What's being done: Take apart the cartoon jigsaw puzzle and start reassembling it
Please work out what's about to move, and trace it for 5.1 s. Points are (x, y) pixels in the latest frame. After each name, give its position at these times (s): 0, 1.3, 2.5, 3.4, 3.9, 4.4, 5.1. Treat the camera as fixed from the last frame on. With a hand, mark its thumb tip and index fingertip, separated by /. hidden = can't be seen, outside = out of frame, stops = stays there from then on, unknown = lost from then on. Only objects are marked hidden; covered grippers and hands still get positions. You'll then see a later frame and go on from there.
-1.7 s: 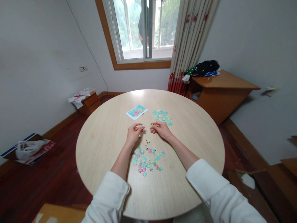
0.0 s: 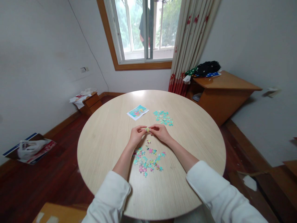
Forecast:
yellow puzzle piece: (148, 129) (147, 129) (148, 129) (149, 131) (149, 134) stops

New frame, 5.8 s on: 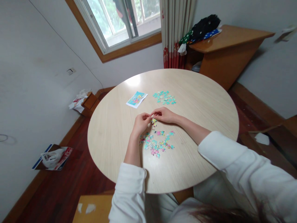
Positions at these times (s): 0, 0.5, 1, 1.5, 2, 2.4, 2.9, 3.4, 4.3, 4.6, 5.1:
left hand: (152, 118)/(152, 118) (152, 118)/(152, 118) (150, 117)/(151, 118) (148, 116)/(150, 117) (147, 115)/(148, 116) (147, 115)/(148, 116) (147, 115)/(148, 116) (147, 115)/(148, 116) (146, 123)/(144, 123) stops
right hand: (152, 117)/(150, 118) (153, 118)/(150, 118) (153, 118)/(150, 117) (153, 118)/(150, 118) (153, 124)/(153, 122) (153, 124)/(154, 122) (153, 121)/(154, 121) (155, 116)/(156, 116) (154, 123)/(150, 118) stops

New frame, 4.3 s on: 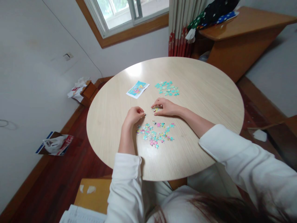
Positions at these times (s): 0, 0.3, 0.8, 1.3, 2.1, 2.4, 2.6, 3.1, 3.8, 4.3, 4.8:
teal and black puzzle piece: (144, 115) (145, 115) (144, 115) (145, 115) (146, 114) (146, 113) (147, 113) (149, 112) (152, 111) (158, 107) (160, 114)
left hand: (146, 115)/(144, 114) (147, 117)/(145, 113) (146, 117)/(145, 114) (146, 116)/(145, 114) (145, 116)/(146, 113) (145, 115)/(146, 113) (145, 114)/(147, 114) (148, 113)/(149, 113) (151, 111)/(149, 111) (146, 108)/(146, 109) (146, 106)/(142, 112)
right hand: (154, 115)/(151, 110) (154, 115)/(151, 109) (154, 115)/(152, 110) (155, 115)/(152, 109) (156, 112)/(152, 109) (155, 112)/(152, 108) (155, 112)/(152, 108) (155, 107)/(151, 107) (151, 111)/(149, 112) (158, 106)/(157, 107) (161, 114)/(160, 115)

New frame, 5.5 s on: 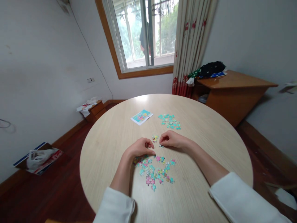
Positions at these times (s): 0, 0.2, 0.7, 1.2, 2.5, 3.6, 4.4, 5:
black and white patterned puzzle piece: (154, 155) (153, 154) (152, 150) (148, 146) hidden hidden hidden hidden
left hand: (156, 154)/(153, 150) (156, 158)/(154, 151) (152, 151)/(153, 150) (147, 149)/(152, 147) (136, 129)/(130, 134) stops
right hand: (162, 145)/(160, 146) (163, 145)/(160, 146) (163, 145)/(160, 147) (164, 146)/(161, 147) (141, 158)/(140, 159) (146, 151)/(145, 154) (150, 156)/(147, 156) (148, 160)/(147, 158)

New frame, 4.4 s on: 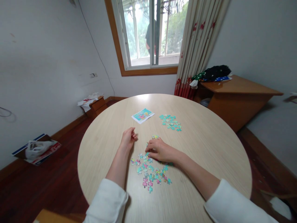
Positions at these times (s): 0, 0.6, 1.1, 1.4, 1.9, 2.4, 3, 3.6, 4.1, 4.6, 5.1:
turquoise puzzle piece: (147, 155) (147, 155) (147, 155) (147, 155) (147, 154) (146, 154) (146, 151) (149, 136) stops
left hand: (137, 127)/(131, 131) (136, 127)/(131, 132) (136, 127)/(130, 132) (136, 127)/(130, 132) (136, 127)/(130, 132) (136, 127)/(130, 132) (136, 127)/(131, 132) (150, 133)/(146, 138) (151, 135)/(149, 137) (150, 135)/(147, 134) (151, 136)/(147, 134)
right hand: (149, 155)/(146, 155) (147, 158)/(146, 157) (147, 158)/(146, 155) (147, 157)/(146, 156) (147, 156)/(146, 156) (146, 154)/(146, 156) (145, 150)/(146, 153) (152, 135)/(150, 138) (152, 135)/(149, 138) (151, 136)/(148, 135) (152, 135)/(150, 136)

